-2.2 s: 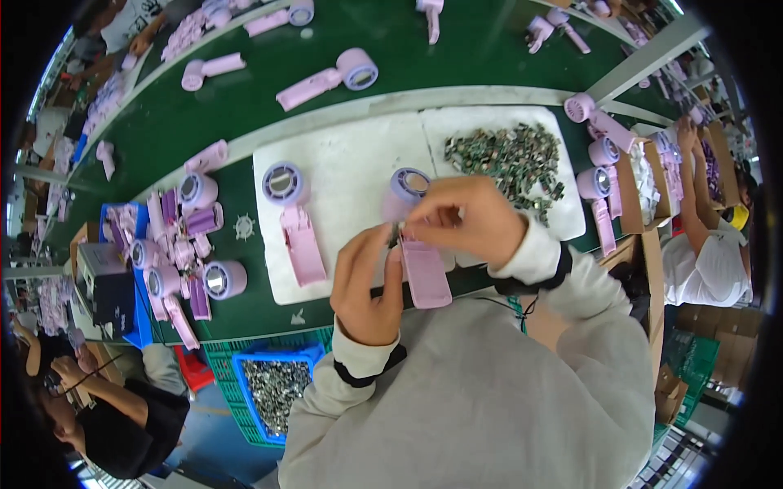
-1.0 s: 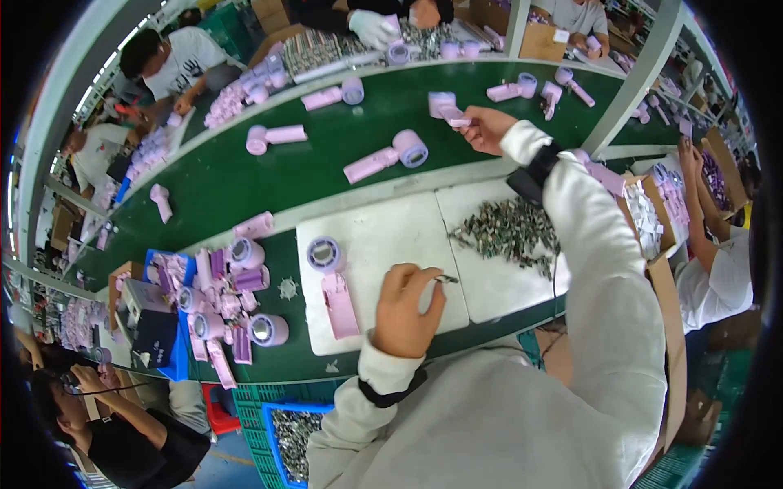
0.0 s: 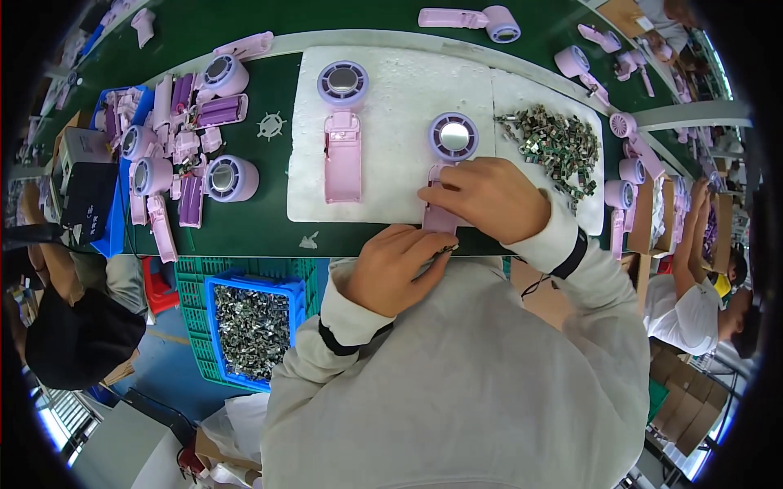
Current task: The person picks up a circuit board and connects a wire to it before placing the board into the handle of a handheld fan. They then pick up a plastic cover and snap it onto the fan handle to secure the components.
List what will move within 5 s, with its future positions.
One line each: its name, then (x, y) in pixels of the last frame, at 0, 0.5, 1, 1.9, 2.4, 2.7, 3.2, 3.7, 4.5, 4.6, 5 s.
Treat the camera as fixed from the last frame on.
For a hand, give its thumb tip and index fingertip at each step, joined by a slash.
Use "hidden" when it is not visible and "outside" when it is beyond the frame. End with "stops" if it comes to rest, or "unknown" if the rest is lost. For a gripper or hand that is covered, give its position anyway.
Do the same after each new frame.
pink handheld fan: (447, 171) (448, 169) (443, 168) (443, 189) (445, 185) (446, 184) (445, 186) (451, 182) (455, 185) (456, 184) (450, 182)
small green circuit board: (445, 248) (439, 247) (441, 249) (403, 204) (406, 198) (409, 199) (418, 189) (416, 189) (429, 195) stops
left hand: (441, 253)/(449, 240) (437, 252)/(444, 237) (440, 258)/(448, 243) (410, 210)/(394, 184) (400, 215)/(400, 183) (402, 214)/(403, 188) (409, 204)/(412, 177) (410, 202)/(411, 176) (420, 210)/(425, 184) (421, 212)/(426, 185) (413, 211)/(419, 183)
right hand: (450, 209)/(429, 190) (457, 203)/(424, 191) (429, 191)/(425, 181) (431, 214)/(424, 201) (428, 209)/(423, 196) (435, 206)/(427, 192) (434, 207)/(431, 190) (450, 209)/(437, 196) (446, 199)/(449, 188) (444, 204)/(446, 192) (437, 203)/(441, 195)

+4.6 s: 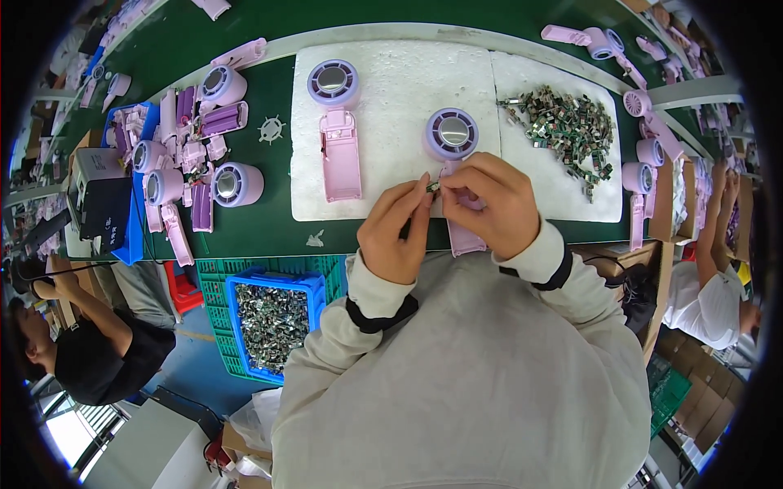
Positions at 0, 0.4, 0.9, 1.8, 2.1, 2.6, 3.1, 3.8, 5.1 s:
pink handheld fan: (458, 176) (450, 175) (478, 42) hidden hidden hidden hidden hidden hidden
pink handheld fan: (579, 38) (579, 38) (579, 38) (610, 38) (553, 49) (467, 166) (462, 157) (463, 167) (454, 169)
small green circuit board: (433, 187) (427, 189) (473, 15) hidden hidden hidden hidden hidden hidden
small green circuit board: hidden hidden hidden (460, 146) (434, 186) (441, 201) (456, 235) (423, 176) (425, 165)
left hand: (427, 206)/(429, 179) (418, 206)/(420, 178) (468, 161)/(468, 115) (452, 160)/(464, 140) (425, 197)/(429, 171) (442, 213)/(441, 188) (452, 241)/(461, 225) (422, 192)/(422, 165) (421, 181)/(420, 155)
right hand: (449, 197)/(449, 185) (441, 196)/(444, 188) (497, 20)/(485, 28) (601, 43)/(599, 36) (590, 59)/(585, 47) (484, 219)/(487, 208) (459, 184)/(450, 172) (451, 187)/(448, 173) (456, 205)/(439, 191)

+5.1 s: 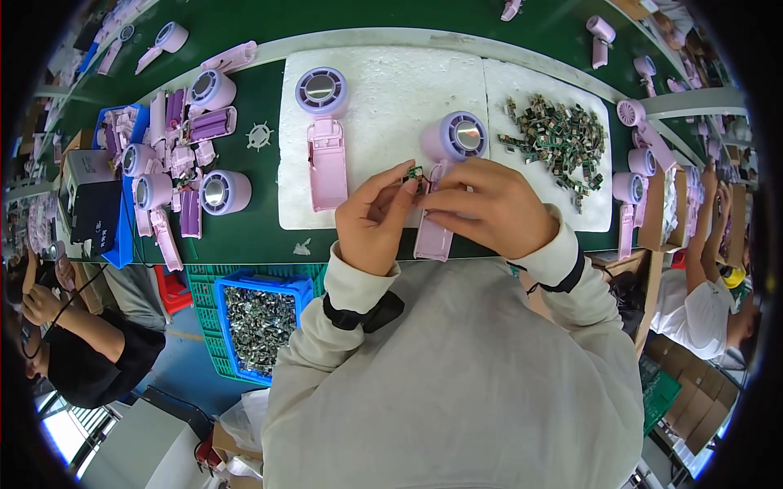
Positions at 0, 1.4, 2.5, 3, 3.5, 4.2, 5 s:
pink handheld fan: (443, 181) (450, 173) outside stops
pink handheld fan: hidden hidden outside (457, 20) (437, 154) (432, 165) (426, 164)
small green circuit board: hidden hidden (437, 159) (428, 177) (433, 212) (432, 237) (428, 246)
left hand: (410, 190)/(410, 163) (412, 195)/(413, 167) (432, 188)/(441, 163) (413, 194)/(424, 170) (432, 236)/(437, 218) (426, 245)/(433, 229) (426, 252)/(435, 236)
right hand: (444, 215)/(427, 201) (434, 189)/(437, 179) outside (493, 28)/(463, 31) (452, 193)/(450, 170) (436, 190)/(414, 175) (425, 186)/(416, 172)

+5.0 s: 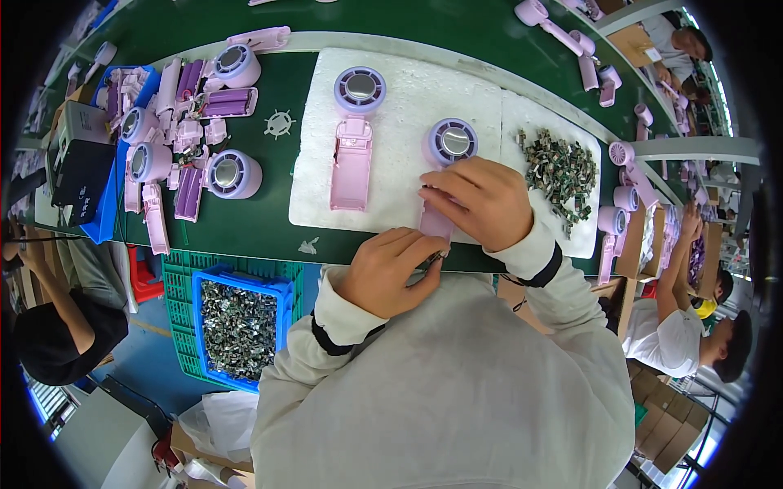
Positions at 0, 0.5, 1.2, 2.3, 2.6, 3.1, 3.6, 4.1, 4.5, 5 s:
pink handheld fan: (443, 178) (446, 182) (453, 181) (449, 189) stops
small green circuit board: (434, 257) (399, 197) (412, 185) (412, 202) (401, 198) (414, 201) (414, 207) (422, 209) (428, 205) (424, 190)
left hand: (431, 262)/(444, 248) (403, 210)/(403, 187) (411, 201)/(410, 172) (419, 218)/(410, 193) (411, 214)/(406, 190) (415, 217)/(417, 184) (409, 218)/(414, 190) (412, 223)/(419, 196) (417, 223)/(421, 195) (412, 208)/(413, 181)
right hand: (437, 199)/(433, 185) (432, 200)/(428, 184) (443, 191)/(441, 179) (441, 211)/(434, 199) (443, 212)/(434, 201) (439, 216)/(434, 206) (441, 219)/(436, 207) (440, 223)/(438, 213) (438, 219)/(438, 207) (441, 216)/(438, 196)

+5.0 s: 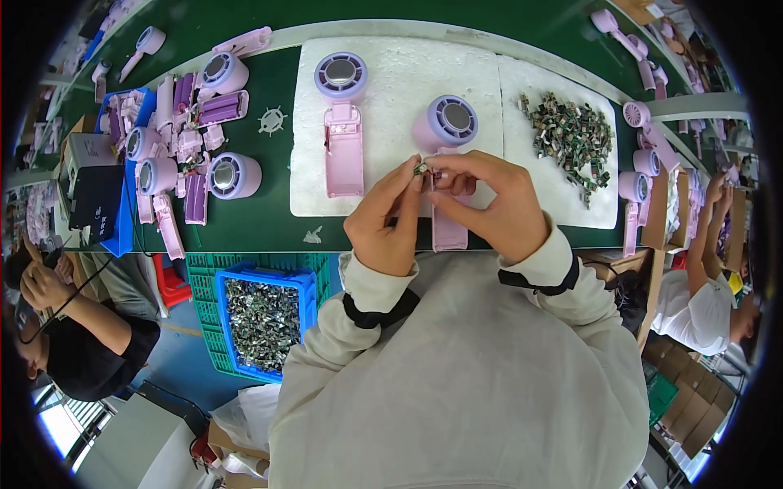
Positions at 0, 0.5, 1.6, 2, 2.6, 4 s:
pink handheld fan: (449, 170) (454, 169) (459, 167) (467, 158) (458, 105) (603, 15)
pink handheld fan: (651, 132) (651, 132) (651, 132) (651, 132) (651, 132) (546, 94)
small green circuit board: (422, 169) (422, 174) (438, 179) (437, 159) hidden hidden
left hand: (413, 189)/(410, 160) (419, 190)/(419, 163) (425, 199)/(431, 171) (427, 184)/(433, 154) (426, 121)/(423, 86) (402, 183)/(406, 170)
right hand: (442, 193)/(437, 173) (448, 193)/(441, 177) (448, 191)/(452, 181) (449, 177)/(452, 165) (487, 94)/(459, 58) (548, 117)/(556, 114)

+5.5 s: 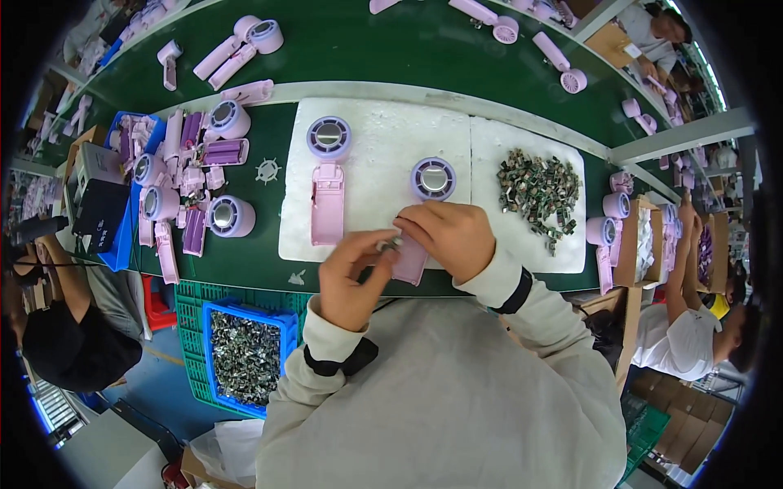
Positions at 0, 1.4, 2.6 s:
small green circuit board: (390, 243) (386, 221) (402, 229)
left hand: (395, 262)/(396, 241) (393, 234)/(386, 210) (397, 241)/(401, 215)
right hand: (407, 229)/(407, 220) (416, 233)/(413, 222) (422, 236)/(420, 224)

